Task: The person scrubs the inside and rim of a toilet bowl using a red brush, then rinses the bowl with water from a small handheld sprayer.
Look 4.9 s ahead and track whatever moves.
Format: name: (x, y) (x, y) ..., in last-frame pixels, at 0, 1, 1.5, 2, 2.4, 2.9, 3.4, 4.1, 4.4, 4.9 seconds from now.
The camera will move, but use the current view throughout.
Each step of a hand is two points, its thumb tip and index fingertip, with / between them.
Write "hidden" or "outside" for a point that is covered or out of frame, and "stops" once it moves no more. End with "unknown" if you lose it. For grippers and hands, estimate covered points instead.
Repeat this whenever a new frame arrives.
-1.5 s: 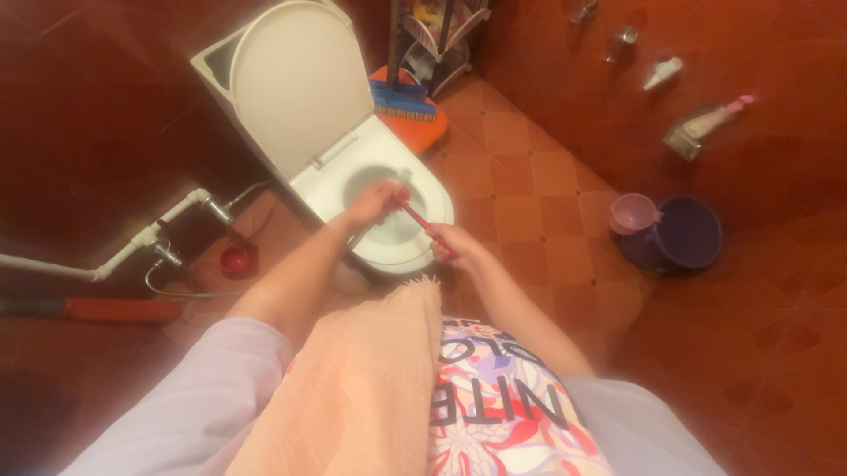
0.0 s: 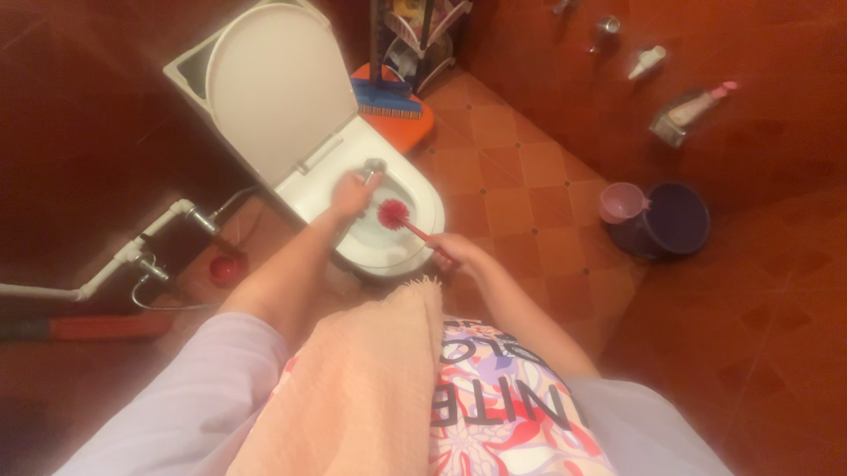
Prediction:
red toilet brush: (412, 229) (420, 224) (440, 223) (459, 221) (483, 232) (483, 252) (458, 251) (437, 240) (445, 245) (458, 248)
chrome handheld sprayer: (371, 172) (357, 142) (371, 136) (385, 133) (428, 187) (445, 226) (420, 265) (368, 228) (402, 259) (426, 270)
left hand: (382, 174)/(371, 193) (357, 148)/(365, 159) (364, 141)/(373, 151) (379, 139)/(387, 150) (421, 190)/(425, 204) (439, 225)/(440, 239) (417, 267)/(414, 269) (369, 233)/(362, 234) (403, 264)/(399, 263) (424, 276)/(425, 278)
right hand: (429, 242)/(426, 247) (437, 242)/(437, 244) (455, 238)/(457, 241) (473, 237)/(474, 237) (491, 251)/(492, 250) (491, 271)/(493, 268) (469, 267)/(472, 270) (451, 261)/(448, 258) (458, 264)/(457, 263) (469, 270)/(466, 263)

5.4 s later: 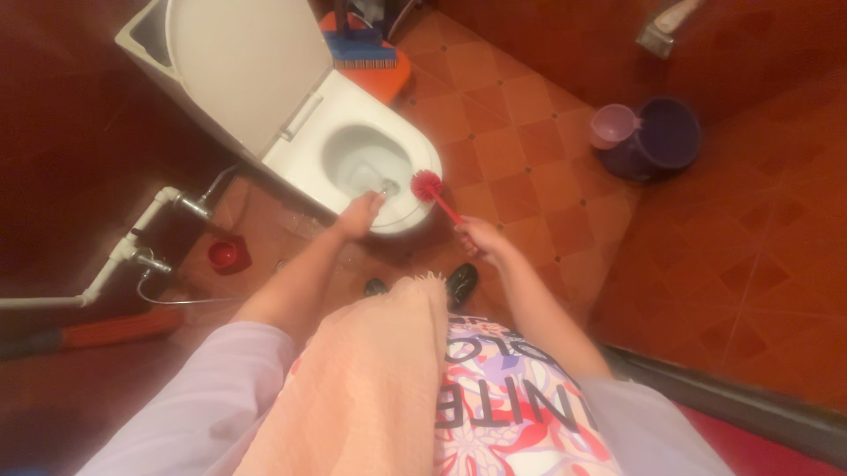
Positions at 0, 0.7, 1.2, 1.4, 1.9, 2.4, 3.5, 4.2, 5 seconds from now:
red toilet brush: (443, 205) (436, 192) (439, 190) (436, 189) (423, 191) (398, 207) (397, 203) (395, 201) (408, 200)
chrome handheld sprayer: (384, 192) (392, 175) (383, 166) (376, 173) (373, 171) (367, 162) (368, 159) (361, 157) (361, 152)
left hand: (381, 196)/(378, 203) (385, 182)/(385, 184) (375, 170)/(384, 182) (367, 178)/(376, 191) (364, 175)/(371, 189) (361, 163)/(377, 178) (364, 159)/(379, 178) (356, 154)/(374, 173) (356, 151)/(363, 166)
right hand: (457, 227)/(455, 223) (453, 218)/(449, 206) (457, 215)/(451, 204) (455, 214)/(450, 204) (435, 219)/(429, 211) (417, 236)/(410, 225) (417, 232)/(409, 220) (442, 237)/(428, 220) (447, 234)/(442, 225)

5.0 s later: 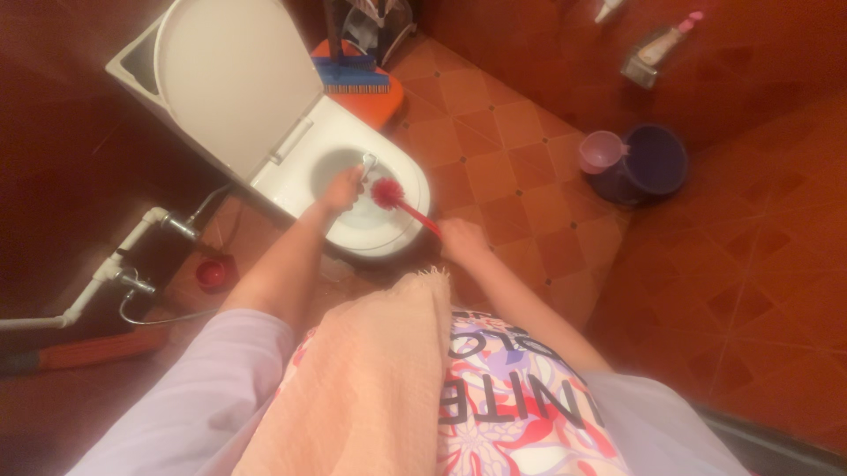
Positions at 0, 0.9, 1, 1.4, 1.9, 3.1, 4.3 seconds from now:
red toilet brush: (410, 212) (429, 209) (432, 208) (430, 204) (430, 206) stops
left hand: (360, 166)/(366, 181) (350, 164)/(361, 178) (351, 169)/(361, 186) (356, 173)/(359, 191) (356, 166)/(362, 185) (356, 171)/(361, 188) (369, 187)/(359, 196)
right hand: (447, 244)/(442, 235) (457, 236)/(459, 232) (459, 237)/(461, 231) (461, 237)/(460, 228) (461, 237)/(459, 230) stops

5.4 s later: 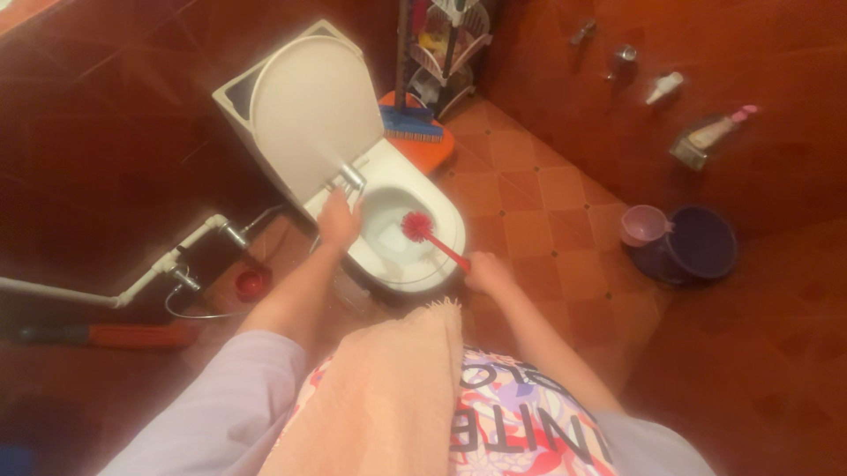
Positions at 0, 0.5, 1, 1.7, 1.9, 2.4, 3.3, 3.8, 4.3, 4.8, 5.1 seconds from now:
chrome handheld sprayer: (349, 181) (364, 174) (381, 213) (369, 205) (380, 193) (411, 217) (398, 217) (399, 213) stops
left hand: (362, 202)/(346, 197) (373, 191)/(361, 187) (388, 215)/(379, 209) (376, 210)/(370, 208) (382, 203)/(381, 206) (405, 219)/(409, 232) (397, 217)/(395, 228) (398, 214)/(397, 225) stops
right hand: (473, 276)/(465, 269) (471, 279)/(466, 272) (473, 279)/(470, 274) (472, 281)/(465, 273) (472, 280)/(469, 273) (475, 278)/(471, 271) (475, 278)/(465, 268) (475, 276)/(464, 266) (467, 273)/(462, 258) (468, 256)/(461, 264) (471, 250)/(463, 258)

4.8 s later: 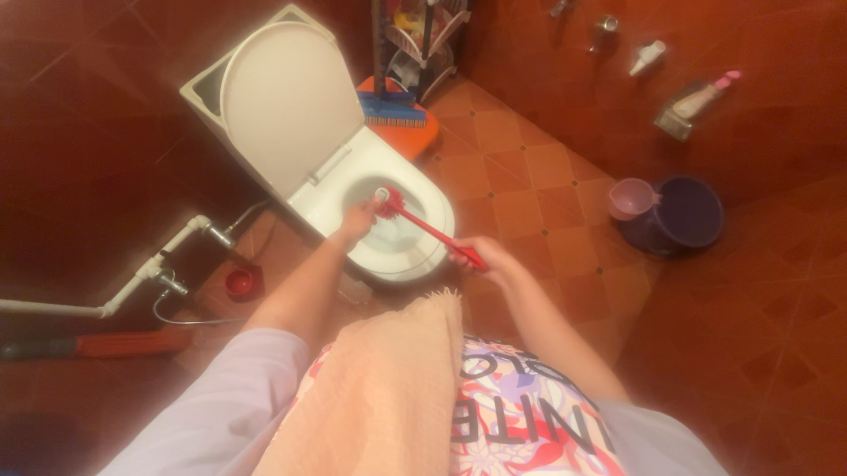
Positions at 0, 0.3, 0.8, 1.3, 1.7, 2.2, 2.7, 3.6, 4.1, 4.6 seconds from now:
red toilet brush: (422, 226) (425, 221) (425, 217) (425, 221) (425, 221) (439, 234) (437, 229) (443, 228) (429, 225) (401, 223)
chrome handheld sprayer: (379, 198) (378, 199) (380, 200) (385, 201) (394, 201) (375, 192) (381, 190) (385, 191) (365, 171) (338, 185)
left hand: (378, 198)/(382, 210) (378, 200)/(380, 210) (378, 199)/(379, 213) (382, 200)/(387, 212) (392, 200)/(397, 210) (383, 185)/(379, 204) (384, 189)/(378, 209) (383, 204)/(374, 194) (367, 189)/(355, 179) (343, 203)/(328, 192)
right hand: (457, 241)/(451, 249) (460, 235)/(452, 243) (461, 234)/(453, 241) (455, 240)/(449, 247) (454, 240)/(449, 249) (461, 257)/(462, 265) (463, 255)/(463, 262) (467, 254)/(465, 257) (455, 250)/(453, 254) (431, 244)/(431, 245)

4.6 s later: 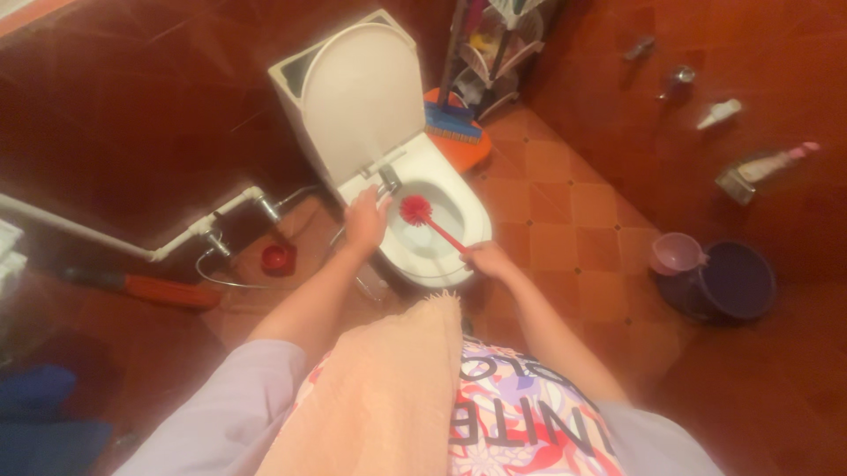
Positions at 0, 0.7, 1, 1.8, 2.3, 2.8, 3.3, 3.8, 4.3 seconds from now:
red toilet brush: (438, 230) (445, 235) (461, 236) (508, 248) (520, 254) (498, 259) (486, 256) (498, 263) (499, 267)
chrome handheld sprayer: (386, 182) (387, 200) (396, 188) (443, 216) (444, 255) (416, 268) (401, 255) (446, 297) (428, 293)
left hand: (389, 200)/(376, 187) (389, 205)/(384, 204) (394, 193)/(398, 195) (432, 221)/(435, 224) (434, 256)/(434, 257) (409, 269)/(410, 268) (396, 259)/(392, 257) (443, 300)/(443, 298) (426, 296)/(424, 292)
right hand: (464, 256)/(464, 257) (469, 259)/(469, 262) (484, 263)/(483, 270) (522, 267)/(526, 278) (531, 273)/(537, 280) (511, 276)/(517, 284) (500, 274)/(507, 282) (510, 285)/(515, 294) (510, 294)/(514, 296)

